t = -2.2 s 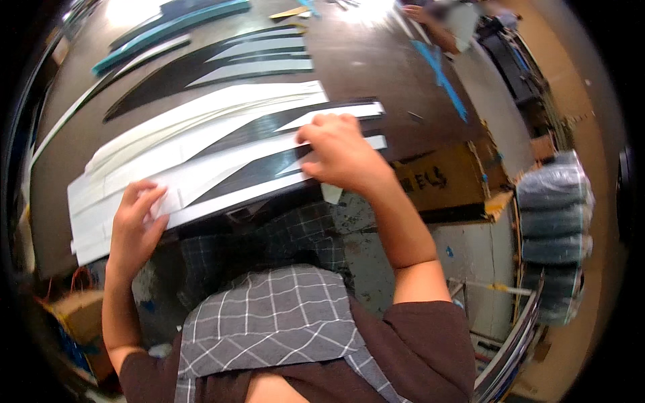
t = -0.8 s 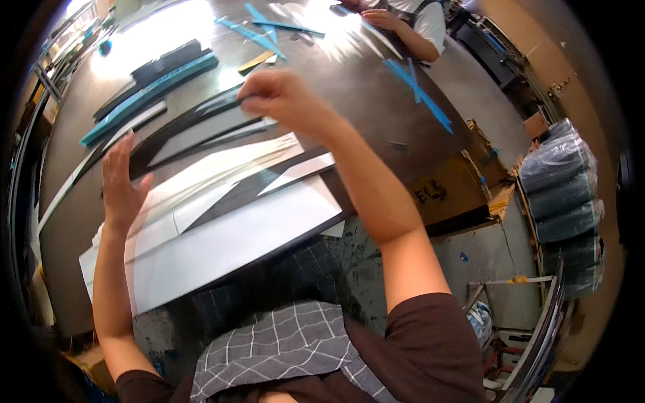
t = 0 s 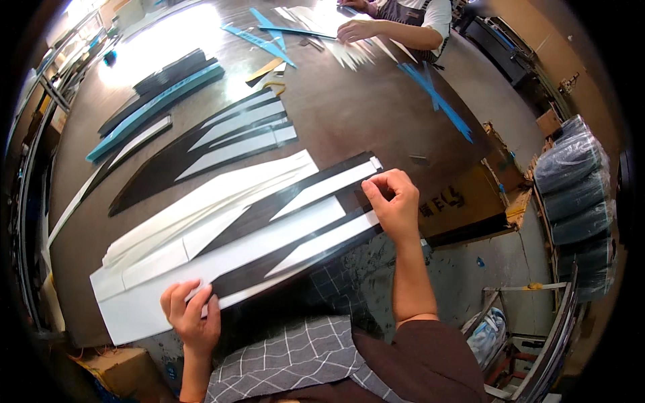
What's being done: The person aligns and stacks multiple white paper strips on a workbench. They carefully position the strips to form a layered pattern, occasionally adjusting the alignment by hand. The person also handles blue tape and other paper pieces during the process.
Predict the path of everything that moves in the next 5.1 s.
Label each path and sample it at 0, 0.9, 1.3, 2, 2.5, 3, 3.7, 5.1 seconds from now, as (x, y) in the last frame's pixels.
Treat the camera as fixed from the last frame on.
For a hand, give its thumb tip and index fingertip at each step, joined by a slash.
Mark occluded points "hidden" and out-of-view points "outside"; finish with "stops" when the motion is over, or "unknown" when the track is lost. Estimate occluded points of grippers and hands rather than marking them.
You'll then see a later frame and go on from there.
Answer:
left hand: (209, 299)/(205, 290) (196, 302)/(199, 302) (195, 300)/(199, 301) (195, 299)/(198, 300) (194, 298)/(198, 299) (195, 296)/(196, 293) (195, 300)/(198, 300) (198, 297)/(197, 291)

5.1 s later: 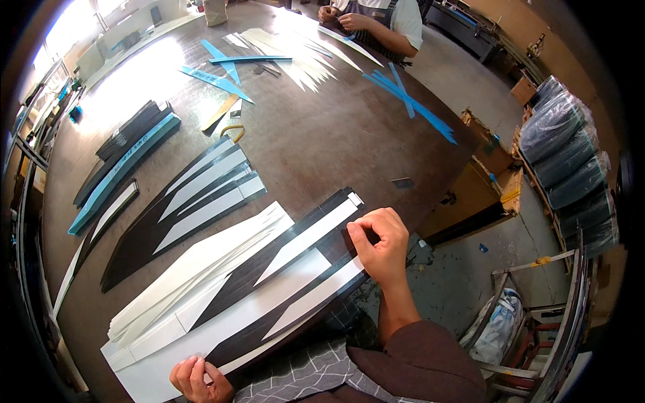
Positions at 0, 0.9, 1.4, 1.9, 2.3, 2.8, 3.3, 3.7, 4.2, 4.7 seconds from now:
black pointed strip with white inset: (282, 311) (267, 322) stops
white paper strip: hidden (189, 266) (179, 270) (179, 265) (163, 303) (177, 347) (181, 349) stops
left hand: (204, 361)/(201, 358) (140, 344)/(131, 327) (148, 299)/(144, 286) (152, 295)/(149, 281) (136, 330)/(129, 308) (154, 357)/(149, 350) (158, 360)/(153, 357) stops
right hand: (350, 224)/(357, 228) (285, 230)/(286, 219) (222, 248)/(226, 232) (220, 241)/(219, 231) (207, 280)/(204, 283) (214, 333)/(199, 309) (206, 328)/(209, 315) (212, 333)/(214, 317) stops

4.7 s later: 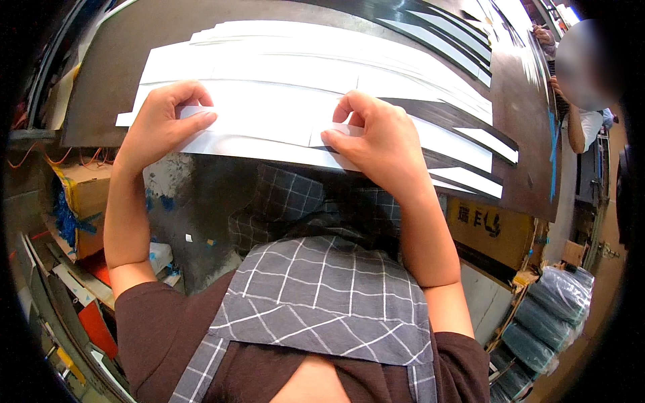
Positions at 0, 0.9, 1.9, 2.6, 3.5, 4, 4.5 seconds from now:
black pointed strip with white inset: (433, 161) (433, 161) (433, 161) (433, 161) (462, 172) (433, 164) hidden
white paper strip: (264, 125) (266, 125) (279, 125) (281, 128) (286, 122) (286, 128) hidden
left hand: (209, 118)/(204, 112) (215, 115)/(209, 110) (247, 149)/(288, 142) (246, 149)/(278, 141) (235, 149)/(255, 135) (242, 151)/(254, 138) (295, 101)/(317, 60)
right hand: (329, 132)/(342, 122) (328, 135)/(346, 120) (321, 132)/(340, 118) (318, 195)/(350, 134) (349, 195)/(383, 135) (447, 175)/(452, 158) (479, 142)/(483, 134)

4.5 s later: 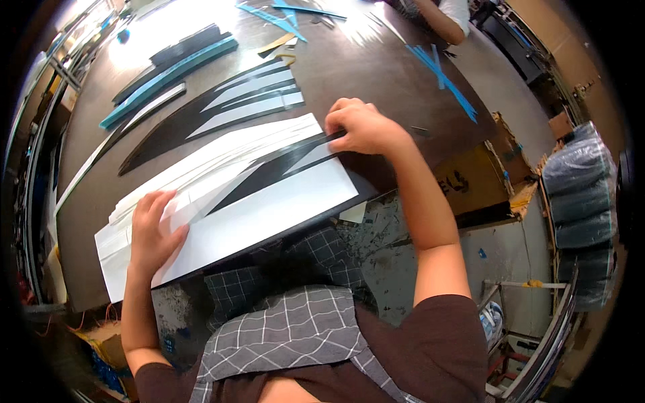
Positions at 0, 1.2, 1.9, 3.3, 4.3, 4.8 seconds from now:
stack of joined black-and-white strips: (257, 179) (259, 182) (260, 183) (252, 194) (240, 193) (258, 187)
left hand: (180, 229)/(173, 196) (187, 220)/(188, 203) (183, 221)/(184, 207) (139, 236)/(144, 222) (222, 228)/(217, 206) (227, 229)/(214, 209)
right hand: (334, 149)/(336, 138) (359, 153)/(354, 137) (367, 151)/(370, 134) (390, 136)/(381, 118) (203, 163)/(219, 113) (226, 144)/(247, 92)

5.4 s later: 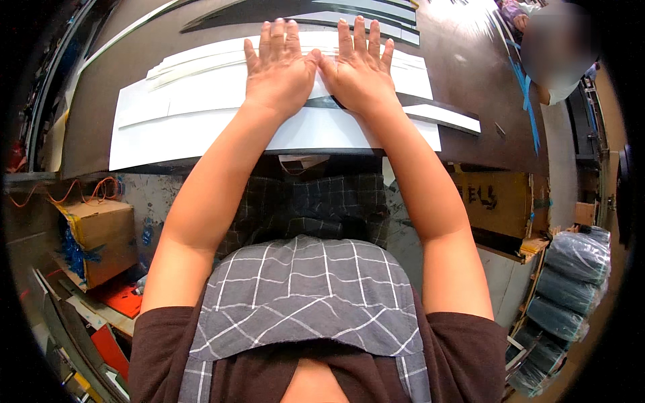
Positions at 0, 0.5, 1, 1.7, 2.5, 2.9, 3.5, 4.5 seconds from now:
stack of joined black-and-white strips: (319, 102) (325, 95) (318, 103) outside (183, 4) outside outside outside
black pointed strip with white inset: hidden hidden hidden hidden hidden hidden (272, 13) (282, 79)
left hand: (316, 54)/(295, 22) (286, 65)/(282, 32) (254, 98)/(260, 86) (126, 24)/(133, 16) (141, 33)/(150, 19) (136, 32)/(147, 13) (226, 48)/(234, 19) (233, 109)/(246, 86)
right hand: (316, 57)/(344, 21) (413, 97)/(412, 68) (438, 130)/(441, 119) outside outside outside (388, 6)/(386, 12) (405, 87)/(414, 78)

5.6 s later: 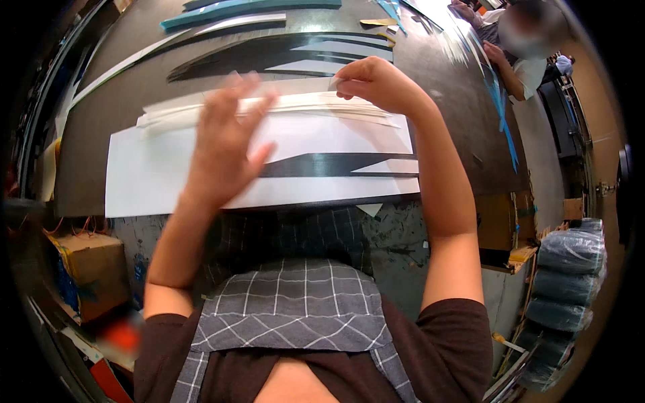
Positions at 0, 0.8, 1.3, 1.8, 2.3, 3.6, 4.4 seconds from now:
white paper strip: (282, 89) (235, 162) (237, 166) (235, 166) (236, 166) (237, 166) (250, 165)
left hand: (261, 143)/(274, 95) (199, 160)/(198, 140) (202, 162)/(195, 161) (200, 163)/(193, 161) (199, 163)/(193, 162) (198, 168)/(191, 164) (227, 182)/(257, 175)
right hand: (340, 85)/(335, 83) (290, 153)/(294, 141) (285, 155)/(296, 150) (283, 158)/(295, 150) (284, 161)/(295, 152) stops

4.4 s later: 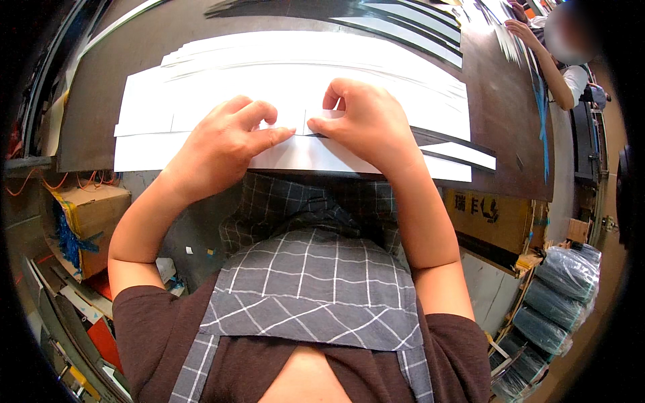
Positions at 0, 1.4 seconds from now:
white paper strip: (282, 120) (238, 124)
left hand: (254, 136)/(290, 131) (303, 169)/(314, 123)
right hand: (316, 121)/(334, 107) (300, 184)/(329, 121)

